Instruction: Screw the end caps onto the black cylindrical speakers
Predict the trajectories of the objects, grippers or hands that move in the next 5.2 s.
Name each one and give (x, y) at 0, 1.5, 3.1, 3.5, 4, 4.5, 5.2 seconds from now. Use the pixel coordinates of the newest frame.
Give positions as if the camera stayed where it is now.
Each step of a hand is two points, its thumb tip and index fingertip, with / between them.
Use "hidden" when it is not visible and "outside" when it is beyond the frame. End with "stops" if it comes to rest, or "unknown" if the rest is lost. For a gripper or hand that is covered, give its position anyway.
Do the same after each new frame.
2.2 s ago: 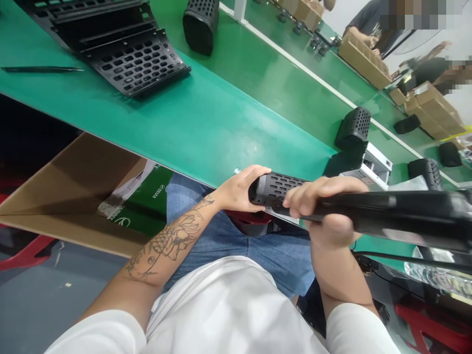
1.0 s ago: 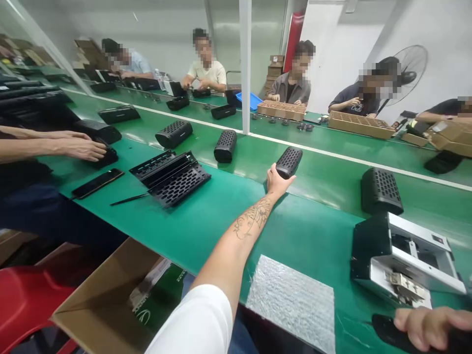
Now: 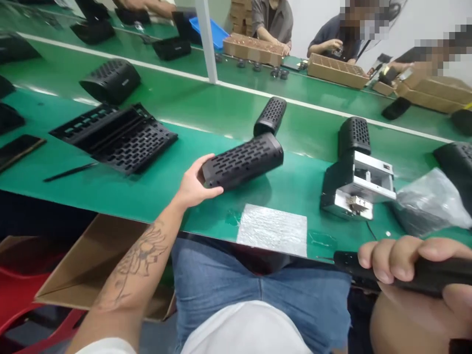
black electric screwdriver: (413, 272) (415, 283) (379, 291) (354, 286) (375, 289) (438, 208) (335, 326)
black cylindrical speaker: (242, 162) (280, 228) stops
left hand: (223, 188)/(212, 156) (252, 245)/(259, 206) (256, 246)/(257, 209) (257, 247)/(258, 209) (256, 247)/(257, 209) (258, 245)/(258, 210) (260, 249)/(258, 210)
right hand: (457, 279)/(417, 256) (372, 279)/(372, 265) (339, 287)/(336, 262) (314, 288)/(317, 269) (340, 295)/(334, 264) (421, 192)/(416, 195) (285, 331)/(288, 295)

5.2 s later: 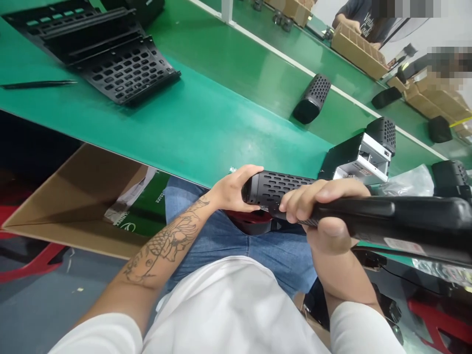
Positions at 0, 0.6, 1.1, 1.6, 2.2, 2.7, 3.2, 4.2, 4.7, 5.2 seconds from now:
black electric screwdriver: (376, 218) (329, 202) (416, 234) (423, 187) outside (426, 225) (414, 223) (443, 206) (400, 211) (381, 207)
left hand: (257, 207)/(264, 170) (260, 209)/(265, 171) (260, 209)/(261, 175) (273, 247)/(288, 245) (291, 208)/(302, 177) (292, 208)/(302, 177) (293, 208)/(302, 176) (279, 207)/(299, 175) stops
right hand: (319, 231)/(322, 208) (277, 208)/(286, 197) (354, 246)/(348, 215) (416, 169)/(413, 175) (449, 247)/(437, 227) (379, 218)/(380, 210) (364, 220)/(368, 214) (429, 190)/(433, 191) (348, 205)/(351, 195) (327, 207)/(333, 200)

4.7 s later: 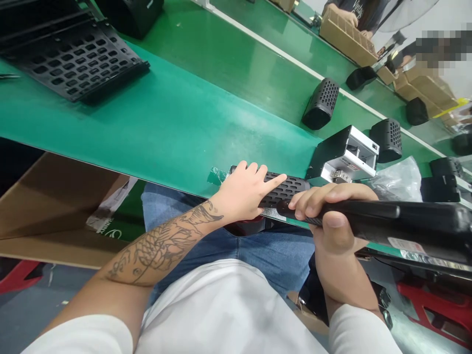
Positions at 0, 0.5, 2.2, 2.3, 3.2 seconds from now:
black electric screwdriver: (380, 222) (359, 218) (326, 218) (319, 214) (307, 213)
black cylindrical speaker: (270, 189) (268, 190) (255, 190) stops
left hand: (263, 206)/(284, 176) (264, 207)/(284, 176) (244, 207)/(248, 166) stops
right hand: (324, 214)/(328, 202) (301, 217)/(310, 207) (263, 233)/(275, 207) (257, 226)/(268, 202) (246, 227)/(265, 204)

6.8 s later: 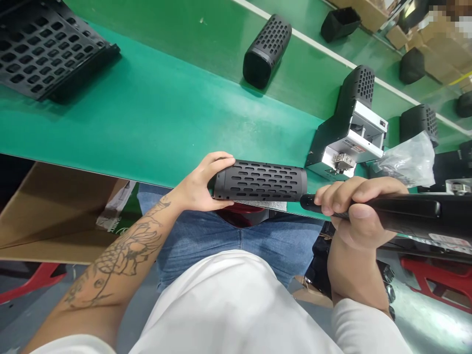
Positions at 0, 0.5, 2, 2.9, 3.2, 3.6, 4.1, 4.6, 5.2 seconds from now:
black electric screwdriver: (395, 213) (444, 170) (353, 215) (426, 159) (431, 184) hidden (267, 226) (384, 181) (433, 163)
black cylindrical speaker: (260, 182) (262, 180) (230, 189) (246, 187) (241, 189) (214, 196) (206, 202) (214, 205) (266, 182)
left hand: (233, 201)/(236, 160) (231, 201)/(235, 159) (234, 200)/(236, 162) (237, 201)/(236, 163) (238, 202)/(237, 164) (240, 204)/(237, 165) (241, 203)/(238, 166) (242, 204)/(232, 168) (271, 234)/(287, 235)
right hand: (349, 207)/(356, 203) (444, 152)/(452, 153) (280, 212)/(299, 205) (403, 142)/(408, 148) (436, 160)/(441, 163) (228, 260)/(262, 221) (203, 223)/(235, 211) unknown

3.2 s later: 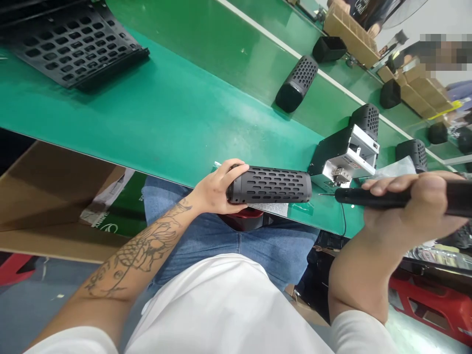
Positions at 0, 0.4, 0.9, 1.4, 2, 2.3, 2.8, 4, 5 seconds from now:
black electric screwdriver: (417, 197) (324, 227) (306, 209) (382, 191) (417, 182) (451, 219) (421, 226) (429, 182) (381, 200)
black cylindrical speaker: (269, 186) (264, 186) (259, 189) (264, 188) (270, 185) (271, 184) (266, 179) (266, 180) (272, 181)
left hand: (244, 204)/(250, 167) (246, 205)/(250, 169) (247, 205)/(250, 169) (248, 206)/(246, 171) (272, 238)/(289, 239) (281, 217)/(303, 181) (287, 199)/(291, 164) (288, 199)/(290, 164) (265, 196)/(281, 164)
right hand: (420, 178)/(424, 181) (281, 231)/(296, 209) (244, 209)/(268, 203) unknown

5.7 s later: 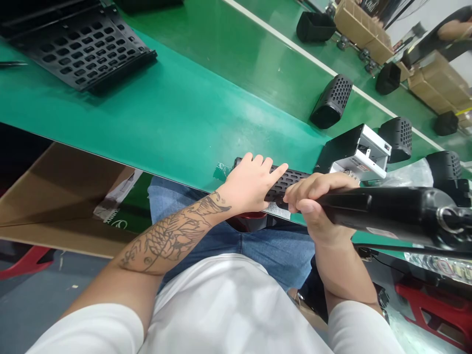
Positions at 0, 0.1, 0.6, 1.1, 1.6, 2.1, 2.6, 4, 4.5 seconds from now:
black electric screwdriver: (369, 210) (379, 212) (424, 180) (439, 241) (315, 197) (309, 196) (467, 187) hidden hidden
black cylindrical speaker: (274, 183) (274, 183) (275, 183) (277, 185) (265, 185) (264, 184) (272, 186) hidden hidden
left hand: (270, 198)/(284, 165) (270, 198)/(284, 165) (271, 198)/(287, 169) (250, 204)/(257, 159) (251, 203)/(256, 165) (252, 202)/(257, 165) (243, 204)/(253, 163) (181, 23)/outside (185, 30)/outside
right hand: (291, 208)/(310, 199) (307, 211)/(324, 200) (410, 163)/(407, 169) (456, 232)/(455, 217) (251, 198)/(269, 189) (241, 202)/(264, 195) (424, 158)/(421, 168) unknown

